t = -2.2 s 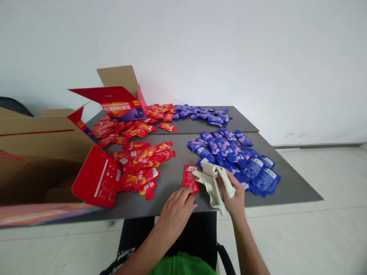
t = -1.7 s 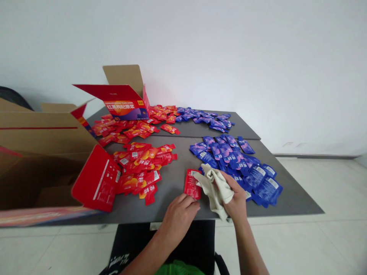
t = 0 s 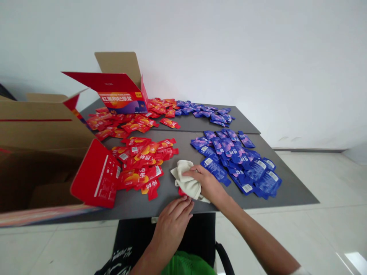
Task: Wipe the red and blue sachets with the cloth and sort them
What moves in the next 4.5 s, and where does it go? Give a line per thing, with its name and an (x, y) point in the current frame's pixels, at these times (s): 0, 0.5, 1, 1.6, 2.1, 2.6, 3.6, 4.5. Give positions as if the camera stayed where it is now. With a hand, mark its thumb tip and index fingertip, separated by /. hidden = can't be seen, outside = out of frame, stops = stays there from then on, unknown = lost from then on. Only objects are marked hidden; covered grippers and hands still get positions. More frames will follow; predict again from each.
off-white cloth: (188, 180) (188, 194) (190, 168) (186, 169) (185, 179) (186, 198) (185, 171) (221, 216)
red sachet: (182, 190) (182, 190) (182, 190) (182, 190) (182, 190) (182, 190) (182, 190) (188, 175)
left hand: (190, 212)/(195, 205) (189, 212)/(194, 207) (190, 212)/(195, 204) (190, 212)/(195, 204) (189, 213)/(195, 204) (188, 212)/(194, 209) (189, 212)/(195, 204) (186, 183)/(186, 184)
right hand: (190, 183)/(181, 176) (192, 192)/(182, 182) (194, 170)/(185, 160) (192, 171)/(183, 162) (189, 181)/(180, 173) (192, 195)/(181, 184) (190, 173)/(180, 164) (218, 212)/(210, 202)

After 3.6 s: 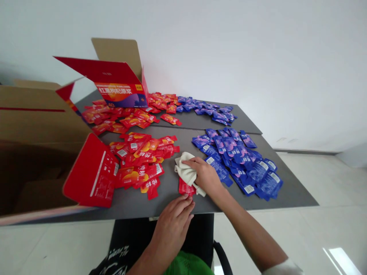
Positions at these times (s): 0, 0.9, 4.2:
off-white cloth: (186, 170) (224, 218) hidden
red sachet: (186, 184) (189, 174) (152, 130)
left hand: (190, 212)/(196, 203) (187, 182)/(187, 183) (158, 132)/(155, 127)
right hand: (191, 171)/(182, 163) (221, 214)/(213, 203) unknown

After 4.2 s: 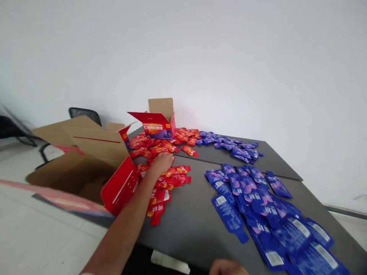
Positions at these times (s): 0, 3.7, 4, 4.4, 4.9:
off-white cloth: hidden outside outside (219, 264) (195, 225)
red sachet: hidden (205, 214) (191, 225) (189, 223) (178, 218)
left hand: (175, 161)/(174, 156) (200, 202)/(200, 189) (188, 214)/(192, 206) (187, 260)/(195, 247) (184, 260)/(194, 252)

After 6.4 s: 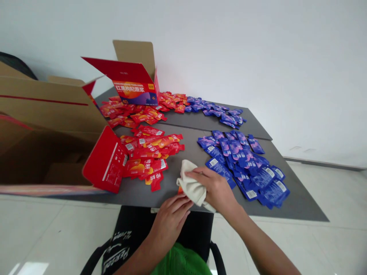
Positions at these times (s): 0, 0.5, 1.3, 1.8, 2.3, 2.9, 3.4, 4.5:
off-white cloth: (192, 183) (192, 169) (187, 189) (186, 194) (189, 190) (188, 190) (191, 176) (192, 164)
right hand: (195, 184)/(185, 174) (195, 171)/(186, 162) (192, 191)/(181, 182) (192, 193)/(181, 184) (193, 188)/(183, 177) (193, 188)/(182, 177) (194, 177)/(185, 166) (197, 166)/(189, 157)

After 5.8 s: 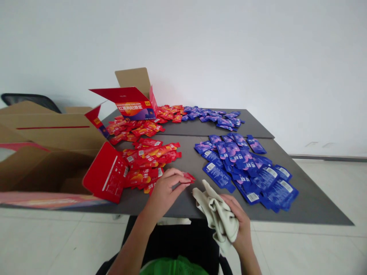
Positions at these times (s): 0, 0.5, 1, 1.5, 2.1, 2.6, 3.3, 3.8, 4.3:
off-white cloth: (218, 215) (215, 194) (187, 173) (185, 183) (186, 181) (184, 194) (185, 178) (185, 199) (202, 184)
red sachet: (186, 179) (183, 184) (174, 189) (174, 189) (174, 189) (174, 189) (174, 189) (174, 189) (175, 185)
left hand: (187, 182)/(190, 184) (185, 221)/(190, 206) (186, 215)/(191, 209) (186, 215)/(190, 211) (186, 214)/(190, 211) (185, 215)/(189, 213) (186, 215)/(190, 210) (185, 215)/(188, 214) (187, 199)/(187, 190)
right hand: (218, 212)/(216, 199) (215, 192)/(214, 180) (191, 175)/(182, 168) (188, 185)/(178, 177) (189, 182)/(178, 174) (188, 195)/(176, 186) (190, 179)/(179, 171) (192, 198)/(178, 189) (203, 179)/(199, 167)

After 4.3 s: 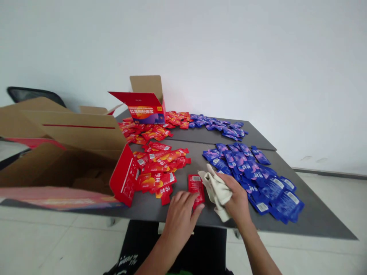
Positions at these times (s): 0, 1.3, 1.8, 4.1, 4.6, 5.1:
off-white cloth: (216, 191) (227, 213) (227, 211) hidden hidden hidden
red sachet: (196, 190) (152, 159) hidden hidden hidden hidden
blue sachet: hidden hidden hidden (230, 130) (233, 126) (226, 150)
left hand: (200, 206)/(199, 197) (151, 155)/(157, 151) (153, 160)/(160, 156) (232, 133)/(231, 129) (237, 126)/(234, 123) (231, 147)/(225, 152)
right hand: (216, 186)/(213, 174) (231, 212)/(227, 199) (230, 212)/(226, 199) unknown

